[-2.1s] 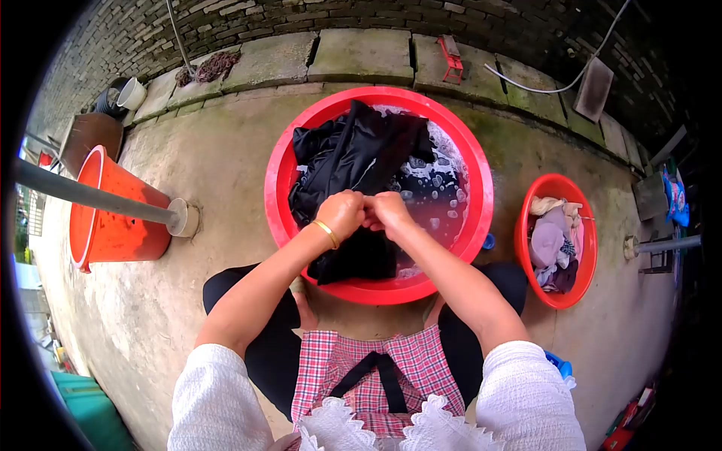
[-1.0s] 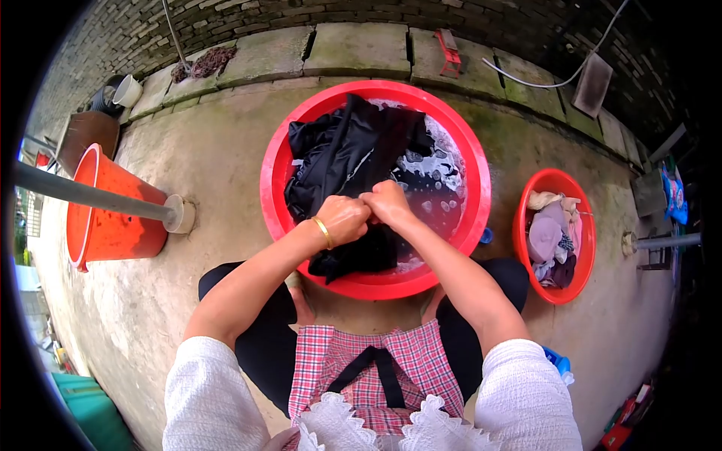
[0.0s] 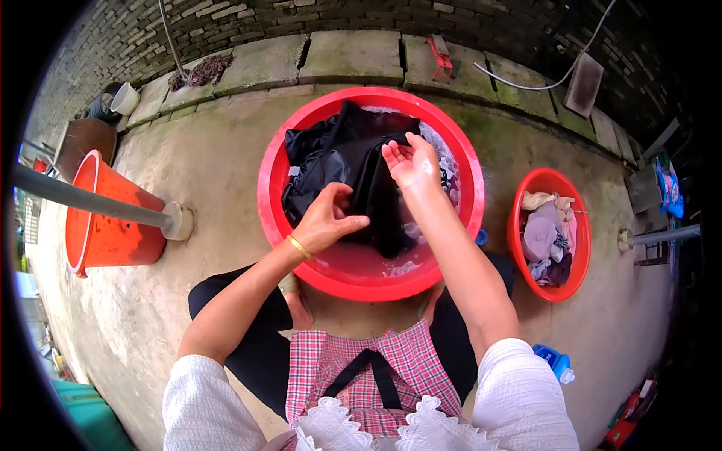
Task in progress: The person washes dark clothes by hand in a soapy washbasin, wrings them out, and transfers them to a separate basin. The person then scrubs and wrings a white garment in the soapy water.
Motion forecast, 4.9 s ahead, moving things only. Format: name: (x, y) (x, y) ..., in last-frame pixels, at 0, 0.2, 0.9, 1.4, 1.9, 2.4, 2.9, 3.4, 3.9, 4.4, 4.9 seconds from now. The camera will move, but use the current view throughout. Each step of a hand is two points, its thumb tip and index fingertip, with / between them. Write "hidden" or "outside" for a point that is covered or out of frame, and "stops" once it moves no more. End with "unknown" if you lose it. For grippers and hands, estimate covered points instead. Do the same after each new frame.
black trousers: (361, 186) (357, 183) (334, 197) (339, 192) (364, 215) (353, 225) (355, 234) stops
left hand: (365, 223)/(347, 195) (371, 232)/(341, 193) (295, 139)/(293, 127) (294, 145)/(304, 130) (350, 201)/(345, 201) (317, 223)/(318, 220) (311, 247)/(322, 241) (357, 299)/(349, 293) stops
right hand: (408, 133)/(405, 137) (410, 128)/(406, 133) (421, 209)/(414, 221) (378, 231)/(382, 217) (391, 261)/(392, 272) (360, 309)/(364, 305) (364, 315)/(369, 316) (365, 307)/(365, 311) stops

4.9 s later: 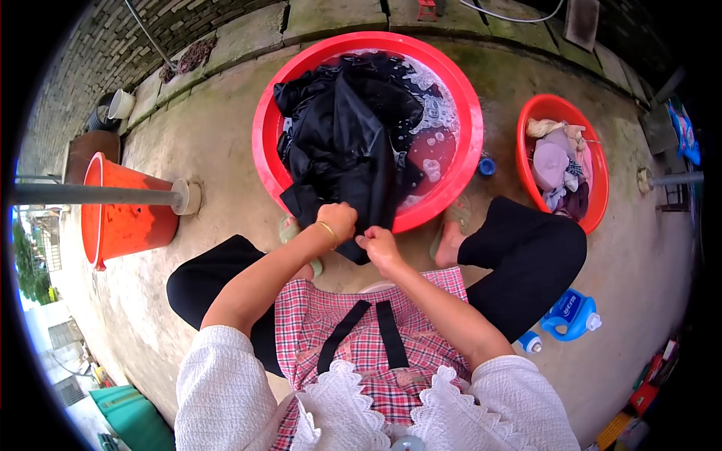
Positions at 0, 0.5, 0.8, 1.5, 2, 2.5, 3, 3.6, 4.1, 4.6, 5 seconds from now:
black trousers: (345, 163) (344, 154) (333, 125) (360, 142) (352, 146) (365, 138) (372, 81) (386, 118) (379, 104) (375, 107) (352, 100)
left hand: (349, 227)/(346, 224) (295, 159)/(293, 156) (320, 35)/(317, 30) (313, 166)/(291, 162) (279, 149)/(276, 142) (209, 87)/(206, 78) (297, 35)/(287, 35) (302, 121)/(287, 116) (293, 128)/(296, 130) (306, 115)/(296, 124) (292, 132)/(294, 130)
right hand: (359, 237)/(364, 241) (342, 230)/(352, 227) (361, 166)/(375, 154) (440, 148)/(442, 156) (444, 169)/(436, 166) (534, 158)/(509, 153) (462, 57)/(468, 59) (492, 165)/(490, 164) (486, 162)/(487, 163) (503, 139)/(503, 136) (323, 120)/(326, 117)

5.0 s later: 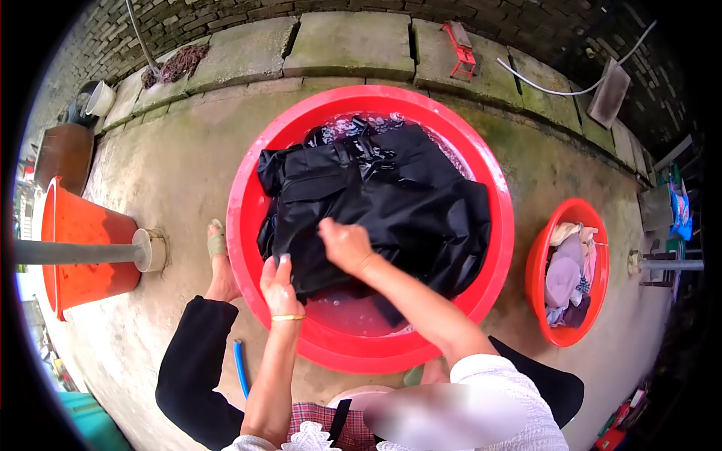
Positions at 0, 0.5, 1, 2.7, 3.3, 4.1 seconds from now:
black trousers: (372, 214) (359, 233) (359, 241) (345, 246) (353, 260) (396, 427)
left hand: (284, 258)/(287, 253) (252, 289)/(257, 283) (247, 288)/(250, 283) (325, 270)/(339, 253) (343, 270)/(357, 269) (314, 398)/(318, 402)
right hand: (326, 232)/(331, 229) (304, 245)/(310, 242) (311, 276)/(315, 274) (309, 276)/(323, 284) (353, 234)/(358, 249) (479, 408)/(491, 394)

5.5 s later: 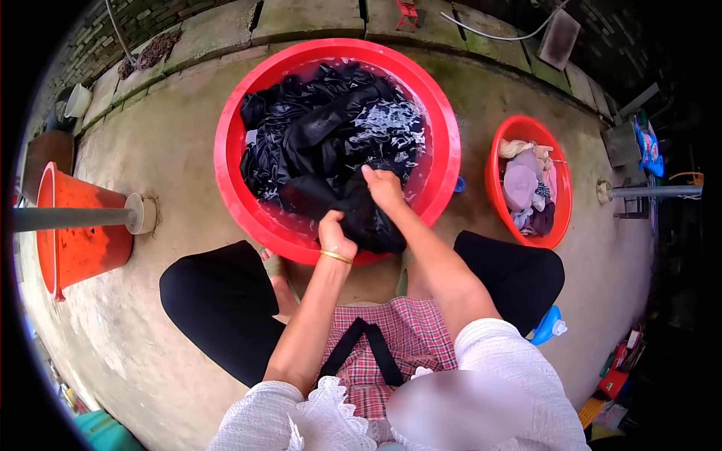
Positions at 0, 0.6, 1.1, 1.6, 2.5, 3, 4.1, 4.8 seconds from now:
black trousers: (344, 186) (345, 179) (344, 191) (350, 194) (347, 200) (355, 208) (351, 215) (357, 218)
left hand: (338, 210)/(346, 202) (339, 215)/(335, 209) (321, 220)/(332, 211) (329, 220)/(341, 217) (312, 234)/(326, 236) (341, 234)/(322, 228) (302, 225)/(318, 215) (323, 223)/(336, 221)
right hand: (362, 172)/(371, 186) (389, 174)/(396, 176) (320, 215)/(333, 224) (330, 208)/(341, 220) (314, 239)/(328, 246) (403, 227)/(404, 222) (306, 246)/(320, 242) (323, 211)/(334, 220)

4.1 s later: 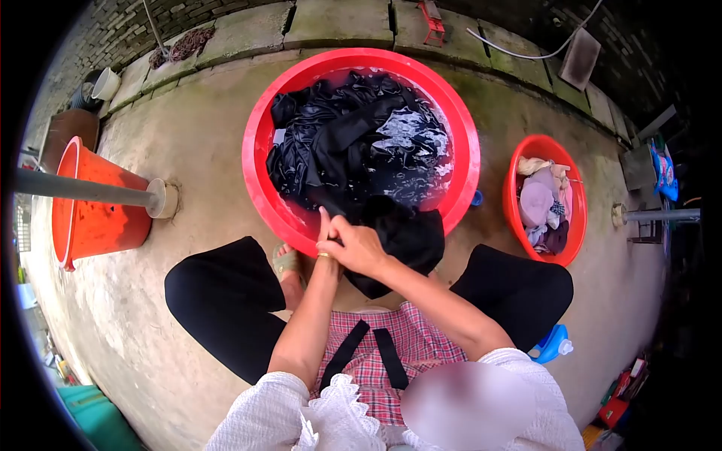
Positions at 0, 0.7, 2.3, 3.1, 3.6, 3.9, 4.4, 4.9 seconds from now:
black trousers: (372, 214) (377, 218) (380, 208) (385, 209) (387, 209) (389, 208) (355, 196) (354, 199)
left hand: (324, 220)/(340, 212) (344, 220)/(357, 220) (318, 215)/(337, 209) (351, 210)/(362, 209) (349, 215)/(361, 214) (351, 212)/(362, 212) (279, 211)/(277, 213) (310, 219)/(299, 204)
right hand: (326, 238)/(340, 237) (345, 209)/(355, 219) (314, 249)/(326, 240) (352, 197)/(359, 211) (350, 197)/(357, 209) (348, 203)/(356, 216) (406, 171)/(418, 165) (372, 239)/(379, 232)

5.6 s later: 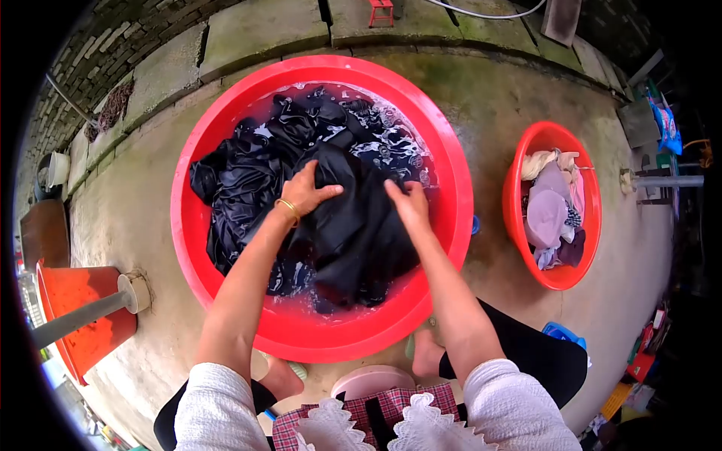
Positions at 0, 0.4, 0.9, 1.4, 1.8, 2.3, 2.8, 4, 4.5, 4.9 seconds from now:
black trousers: (352, 225) (345, 237) (342, 238) (346, 243) (339, 235) (319, 264) (291, 273) (295, 281) outside hidden
left hand: (334, 190)/(311, 163) (324, 201)/(319, 187) (301, 191)/(312, 193) (337, 201)/(324, 186) (311, 184)/(320, 179) (223, 157)/(245, 158) (173, 233)/(172, 218) (237, 288)/(230, 278) unknown
right hand: (393, 186)/(406, 184) (386, 185)/(392, 187) (286, 196)/(303, 202) (364, 196)/(369, 191) (299, 202)/(308, 201) (349, 115)/(369, 132) (404, 186)/(412, 190) (418, 288)/(411, 282) unknown

